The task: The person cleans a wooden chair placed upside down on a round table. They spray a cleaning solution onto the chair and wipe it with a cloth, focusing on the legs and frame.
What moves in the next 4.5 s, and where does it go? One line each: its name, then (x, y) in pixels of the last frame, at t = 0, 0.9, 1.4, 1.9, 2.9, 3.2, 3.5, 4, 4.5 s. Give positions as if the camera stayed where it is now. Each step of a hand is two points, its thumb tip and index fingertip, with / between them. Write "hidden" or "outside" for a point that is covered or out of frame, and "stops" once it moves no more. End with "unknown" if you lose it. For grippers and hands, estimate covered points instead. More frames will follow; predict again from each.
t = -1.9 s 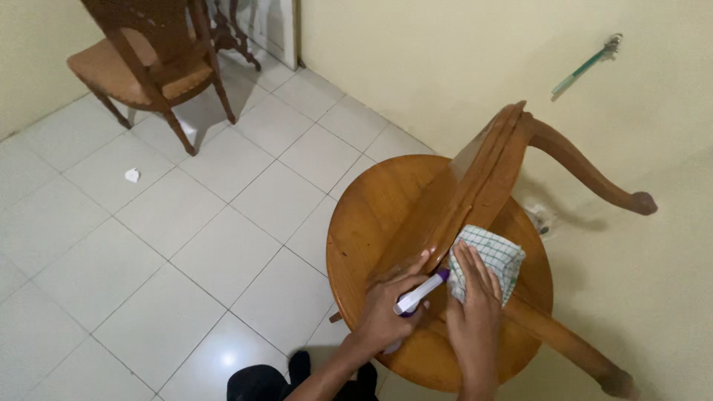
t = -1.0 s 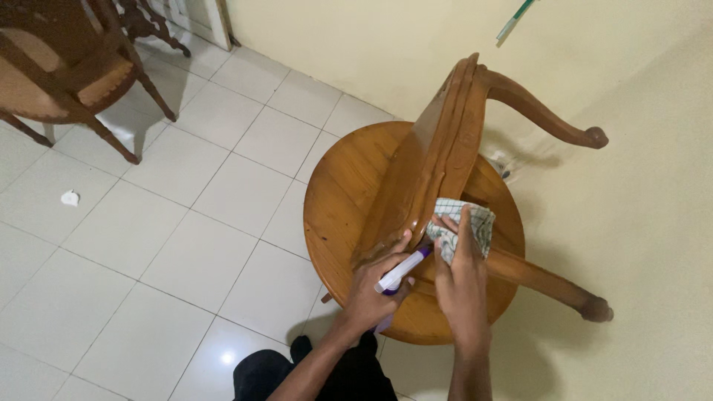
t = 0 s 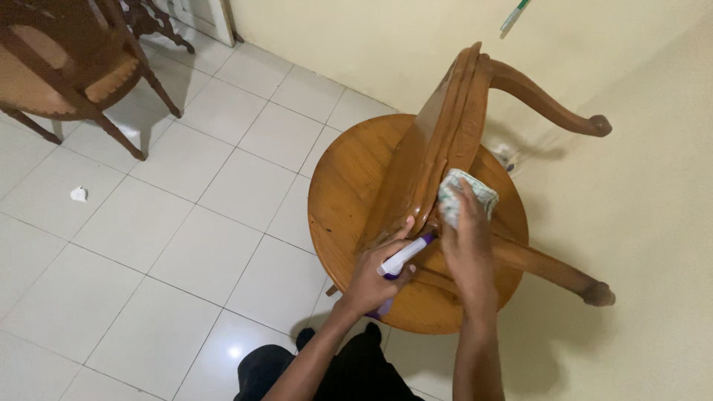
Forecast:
purple spray bottle with white head: (398, 266) (395, 269) (412, 283) (397, 259) (400, 261) (401, 264) (397, 263) (314, 264) (298, 242)
green and white checked cloth: (467, 197) (464, 221) (472, 252) (468, 190) (467, 238) (494, 183) (462, 222) (370, 275) (343, 243)
left hand: (412, 269)/(418, 242) (412, 272)/(419, 244) (420, 286)/(426, 258) (412, 255)/(413, 230) (409, 263)/(419, 240) (416, 262)/(423, 240) (410, 265)/(419, 241) (326, 249)/(320, 231) (311, 237)/(304, 222)
right hand: (443, 211)/(452, 182) (460, 250)/(458, 221) (500, 260)/(483, 242) (455, 214)/(462, 175) (452, 269)/(447, 232) (481, 206)/(493, 186) (450, 242)/(451, 219) (391, 268)/(376, 261) (361, 239)/(345, 234)

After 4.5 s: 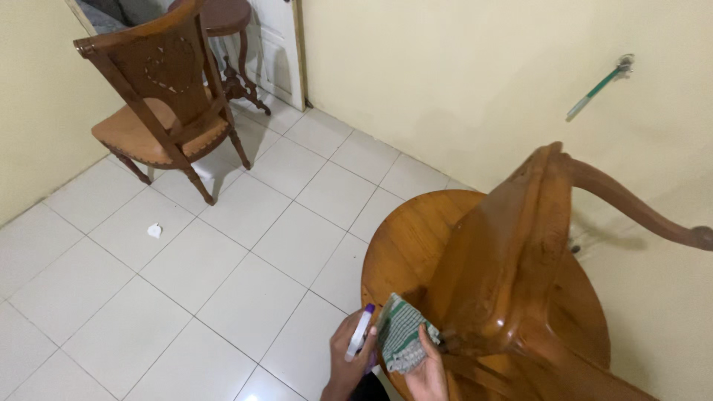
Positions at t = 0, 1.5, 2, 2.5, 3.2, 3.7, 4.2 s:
purple spray bottle with white head: (361, 338) (376, 247) (406, 269) stops
green and white checked cloth: (404, 333) (401, 258) (412, 282) stops
left hand: (374, 331)/(368, 312) (378, 261)/(374, 239) (373, 296)/(369, 284) (473, 357)/(474, 355) (517, 387)/(515, 391) (469, 361)/(461, 361) (480, 369)/(466, 368)
right hand: (424, 330)/(406, 321) (379, 262)/(397, 246) (387, 322)/(404, 306) outside/(609, 391) (594, 392)/(604, 346) (584, 390)/(577, 339) (623, 369)/(604, 321)

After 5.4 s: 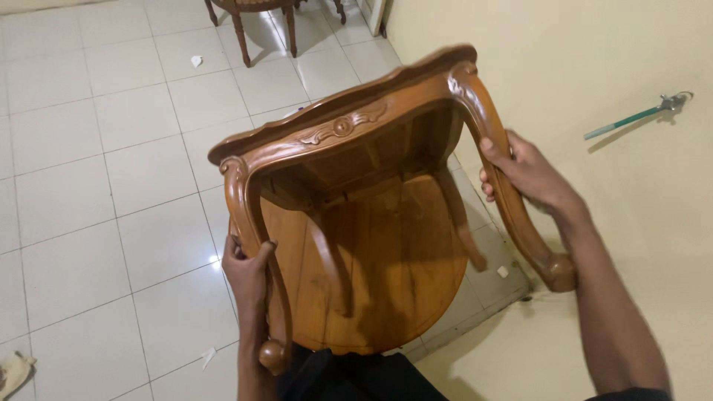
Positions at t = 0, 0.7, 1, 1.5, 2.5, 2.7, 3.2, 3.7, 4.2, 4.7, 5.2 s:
purple spray bottle with white head: (288, 119) (288, 119) (288, 119) (288, 119) (288, 119) (288, 119) (288, 119) (268, 98) (265, 100) (202, 83) (184, 161)
green and white checked cloth: (305, 155) (305, 155) (305, 155) (305, 155) (305, 155) (305, 155) (305, 155) (297, 141) (302, 137) (249, 167) (243, 220)
left hand: (273, 241)/(260, 231) (287, 228)/(267, 228) (288, 229)/(268, 232) (285, 227)/(263, 238) (142, 204)/(147, 201) (116, 172)/(130, 169) (204, 131)/(207, 127) (274, 122)/(284, 91) (278, 112)/(285, 113) (220, 106)/(238, 106) (192, 179)/(216, 176)
right hand: (484, 141)/(480, 147) (489, 174)/(482, 186) (486, 167)/(479, 177) (396, 206)/(403, 176) (152, 228)/(173, 223) (143, 182)/(164, 174) (263, 131)/(281, 134) (277, 141)/(296, 127) (302, 135)/(306, 134) (250, 165)/(262, 172) (225, 215)/(253, 215)

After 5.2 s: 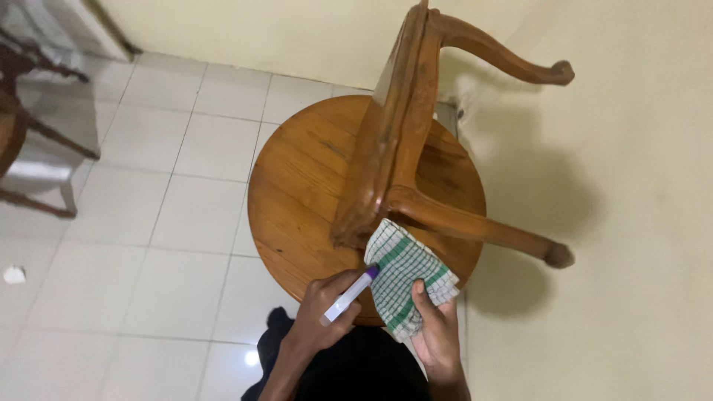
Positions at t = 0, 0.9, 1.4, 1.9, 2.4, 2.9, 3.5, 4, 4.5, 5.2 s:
purple spray bottle with white head: (348, 299) (385, 314) (362, 259) (360, 255) (360, 255) (356, 255) (329, 259) (313, 267) (326, 277) (339, 273)
green and white checked cloth: (407, 276) (465, 199) (428, 190) (436, 164) (380, 150) (410, 167) (358, 153) (370, 149) (417, 211) (360, 169)
left hand: (355, 303)/(367, 275) (403, 309)/(408, 277) (371, 251)/(382, 222) (371, 246)/(378, 226) (367, 244)/(377, 214) (363, 247)/(373, 206) (331, 248)/(334, 220) (312, 256)/(319, 231) (333, 267)/(346, 247) (346, 261)/(354, 235)
right hand: (421, 284)/(416, 262) (482, 233)/(478, 215) (440, 224)/(425, 181) (452, 189)/(456, 146) (388, 187)/(396, 143) (429, 176)/(434, 181) (367, 185)/(342, 167) (368, 179)/(354, 174) (449, 207)/(428, 199) (375, 190)/(345, 184)

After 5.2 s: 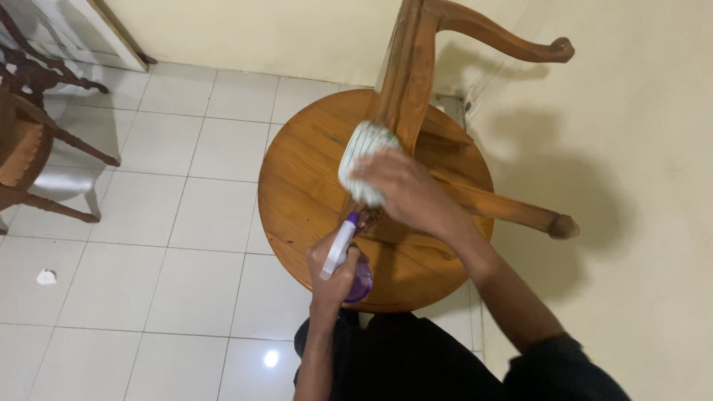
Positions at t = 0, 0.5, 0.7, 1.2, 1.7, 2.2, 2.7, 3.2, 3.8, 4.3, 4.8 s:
purple spray bottle with white head: (348, 262) (346, 259) (346, 253) (345, 249) (373, 242) (377, 244) stops
green and white checked cloth: (369, 162) (377, 140) (373, 168) (376, 160) (381, 129) (380, 152) (420, 145) (460, 181) (426, 167) (430, 190) (455, 192)
left hand: (353, 248)/(360, 222) (353, 246)/(361, 221) (355, 243)/(363, 219) (348, 240)/(353, 218) (380, 238)/(388, 206) (389, 235)/(388, 220) (383, 238)/(391, 216) (381, 238)/(390, 219) (384, 239)/(393, 216) (385, 234)/(384, 220) (386, 238)/(385, 225)
right hand: (380, 178)/(351, 171) (389, 166)/(371, 159) (376, 180)/(357, 184) (394, 183)/(372, 174) (393, 157)/(379, 130) (390, 165)/(380, 154) (423, 164)/(421, 146) (486, 204)/(463, 165) (426, 193)/(400, 163) (438, 230)/(407, 198) (441, 215)/(432, 185)

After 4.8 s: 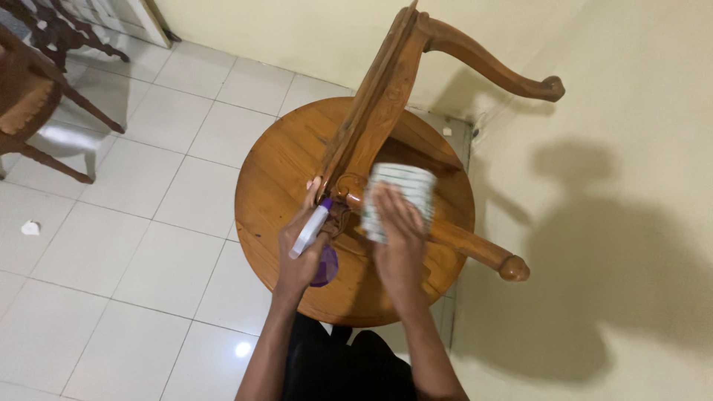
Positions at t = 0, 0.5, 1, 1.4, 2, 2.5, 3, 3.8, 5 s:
purple spray bottle with white head: (315, 244) (322, 258) (367, 276) (380, 270) (371, 261) (384, 260) (388, 257) (388, 250) (412, 272)
green and white checked cloth: (399, 200) (454, 228) (438, 222) (450, 235) (470, 234) (452, 222) (476, 233) (451, 219) (509, 242)
left hand: (324, 235)/(325, 223) (329, 249)/(336, 223) (375, 278)/(393, 249) (387, 270)/(406, 253) (388, 243)/(404, 228) (395, 245)/(415, 231) (395, 250)/(417, 231) (394, 249)/(416, 226) (416, 269)/(436, 250)
right hand: (386, 222)/(375, 191) (437, 252)/(435, 216) (462, 233)/(450, 227) (479, 251)/(469, 242) (470, 257)/(456, 226) (433, 246)/(433, 211) (459, 250)/(462, 213) (441, 196)/(453, 218) (493, 257)/(495, 237)

